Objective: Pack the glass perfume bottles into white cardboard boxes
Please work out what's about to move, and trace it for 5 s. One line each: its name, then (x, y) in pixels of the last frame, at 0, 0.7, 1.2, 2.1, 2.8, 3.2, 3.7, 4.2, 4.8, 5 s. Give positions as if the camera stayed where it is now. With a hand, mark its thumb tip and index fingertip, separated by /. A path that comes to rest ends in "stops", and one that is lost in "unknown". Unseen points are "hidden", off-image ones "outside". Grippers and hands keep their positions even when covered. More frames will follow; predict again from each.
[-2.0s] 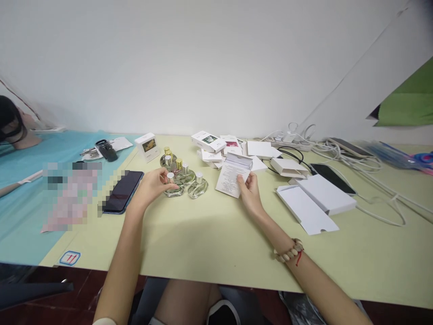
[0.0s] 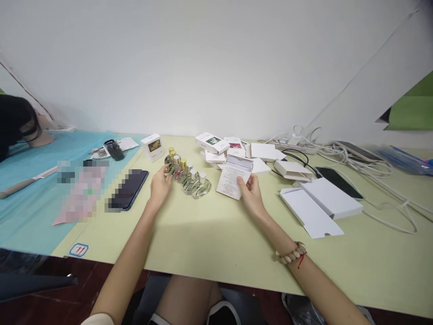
white perfume box with printed text: (234, 178) (234, 178) (234, 178) (231, 181) (229, 181) (229, 182) (229, 183) (229, 190) (218, 194) (217, 197)
glass perfume bottle with gold cap: (169, 167) (168, 168) (165, 170) (216, 200) (220, 206) (219, 206) (217, 208) (221, 211) (237, 205) (247, 198)
left hand: (172, 176)/(170, 166) (173, 172)/(169, 164) (172, 173)/(165, 169) (221, 206)/(220, 184) (213, 196)/(211, 178) (209, 188)/(218, 175) (210, 190)/(219, 177) (214, 193)/(218, 192) (207, 188)/(213, 176) (211, 193)/(215, 178)
right hand: (241, 179)/(244, 173) (240, 179)/(243, 173) (239, 180)/(244, 174) (233, 192)/(235, 174) (229, 202)/(231, 189) (212, 217)/(212, 199) (212, 218)/(212, 205) (214, 220)/(211, 206) (234, 217)/(241, 201) (244, 208)/(261, 194)

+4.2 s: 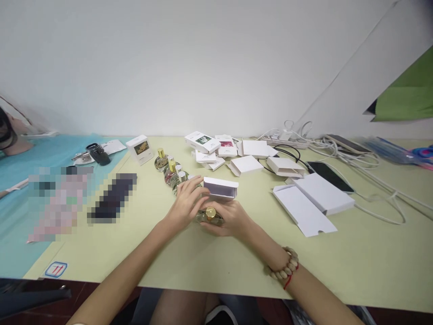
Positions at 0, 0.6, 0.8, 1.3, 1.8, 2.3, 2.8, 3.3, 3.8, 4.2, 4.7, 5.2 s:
white perfume box with printed text: (219, 192) (206, 198) (206, 201) (213, 203) stops
glass perfume bottle with gold cap: (211, 216) (226, 210) (236, 202) (226, 196) (226, 199) (223, 198) (220, 198) (217, 198) (211, 199) stops
left hand: (203, 197)/(208, 195) (195, 192)/(201, 179) (199, 197)/(203, 181) (216, 212)/(206, 188) (217, 210)/(208, 188) (213, 209)/(208, 190) (213, 209)/(211, 195) (212, 209)/(210, 201) (211, 206)/(205, 200) (213, 207)/(210, 199) (216, 209)/(208, 202) (216, 211)/(210, 202)
right hand: (204, 226)/(201, 211) (223, 223)/(231, 205) (233, 213)/(251, 197) (220, 199)/(228, 187) (218, 201)/(225, 184) (215, 202)/(228, 187) (216, 199)/(221, 190) (218, 198)/(219, 196) (219, 200)/(221, 205) (216, 205)/(210, 198) (217, 205)/(215, 202) (217, 205)/(214, 201)

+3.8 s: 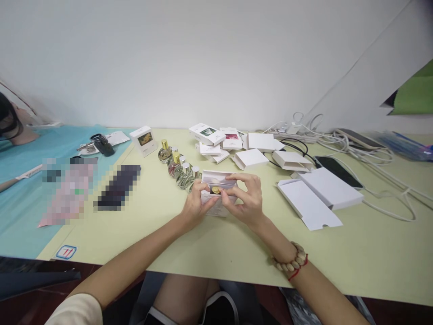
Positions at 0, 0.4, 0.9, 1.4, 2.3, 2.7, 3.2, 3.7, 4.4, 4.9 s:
left hand: (215, 197)/(210, 191) (217, 199)/(214, 191) (221, 201)/(212, 194) (220, 202)/(214, 194) (221, 202)/(212, 190) (222, 202)/(213, 190) (211, 196)/(214, 194) (216, 200)/(212, 197) (222, 202)/(214, 192) (221, 201)/(213, 191)
right hand: (224, 191)/(225, 196) (221, 197)/(215, 189) (221, 196)/(220, 193) (222, 197)/(218, 192) (229, 195)/(224, 194) (234, 196)/(230, 193) (236, 187)/(228, 181) (235, 192)/(222, 186) (234, 190)/(223, 185) (234, 189)/(225, 183)

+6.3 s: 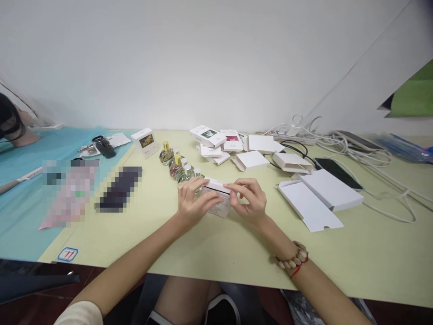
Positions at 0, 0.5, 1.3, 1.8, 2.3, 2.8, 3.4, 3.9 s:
white perfume box with printed text: (218, 199) (218, 198) (219, 199) (218, 199) (216, 197) (217, 199) (217, 215) (140, 195)
left hand: (220, 198)/(218, 195) (220, 198)/(215, 193) (220, 197)/(215, 194) (223, 200)/(218, 195) (222, 199)/(214, 189) (222, 204)/(217, 182) (214, 240)/(230, 201) (144, 192)/(137, 182)
right hand: (234, 191)/(226, 186) (234, 191)/(226, 186) (235, 190)/(226, 186) (236, 192)/(226, 187) (231, 200)/(224, 196) (243, 182)/(238, 179) (228, 187)/(225, 186) (229, 188)/(224, 188)

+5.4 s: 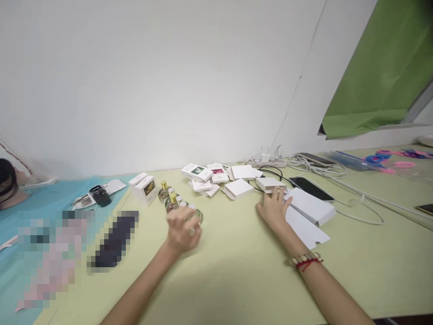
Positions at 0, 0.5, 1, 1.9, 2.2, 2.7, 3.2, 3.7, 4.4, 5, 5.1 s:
plain white cardboard insert: (271, 185) (225, 198) (212, 228) (214, 231) (214, 227) (210, 222) (208, 222) (209, 221) (229, 204) (230, 205) (236, 202)
plain white cardboard insert: (237, 189) (237, 189) (237, 189) (237, 189) (237, 189) (237, 189) (237, 189) (237, 189) (229, 193) (223, 196) (221, 197)
left hand: (193, 222)/(197, 220) (214, 239)/(211, 226) (208, 229)/(202, 217) (205, 224)/(199, 208) (231, 267)/(209, 211) (201, 226)/(207, 216) (192, 216)/(208, 215) (197, 219)/(214, 219) (210, 227)/(223, 235) (206, 224)/(213, 226) (211, 228)/(213, 224)
right hand: (262, 205)/(266, 198) (243, 203)/(238, 193) (227, 220)/(225, 203) (213, 247)/(210, 212) (222, 218)/(215, 203) (212, 226)/(222, 194) (215, 220)/(224, 194) (217, 214)/(211, 212) (228, 203)/(229, 205) (230, 202)/(230, 205) (236, 198)/(235, 201)

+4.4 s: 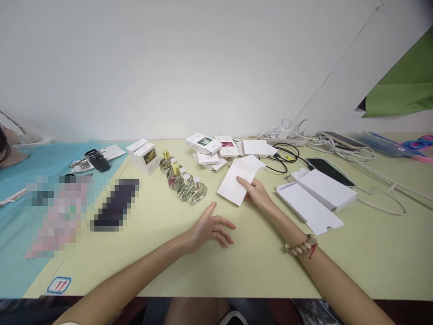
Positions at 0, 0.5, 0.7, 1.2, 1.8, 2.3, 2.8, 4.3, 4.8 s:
plain white cardboard insert: (239, 181) (239, 181) (247, 179) (261, 175) (247, 190) (247, 185) (248, 180) (271, 168) (246, 178)
plain white cardboard insert: (239, 169) (231, 172) (229, 172) (237, 187) (226, 210) (227, 230) (233, 207) hidden hidden
white perfume box with green picture: (204, 144) (204, 144) (204, 144) (204, 144) (204, 144) (204, 144) (204, 144) (246, 146) (220, 226)
left hand: (216, 202)/(227, 210) (212, 199)/(218, 201) (217, 204)/(218, 199) (220, 212)/(223, 205) (220, 220)/(223, 211) (208, 203)/(209, 196) (211, 207)/(210, 203) (262, 170)/(232, 133) (218, 209)/(230, 210)
right hand: (238, 179)/(237, 181) (240, 179)/(238, 181) (247, 174)/(245, 177) (265, 166)/(260, 169) (246, 178)/(242, 185) unknown

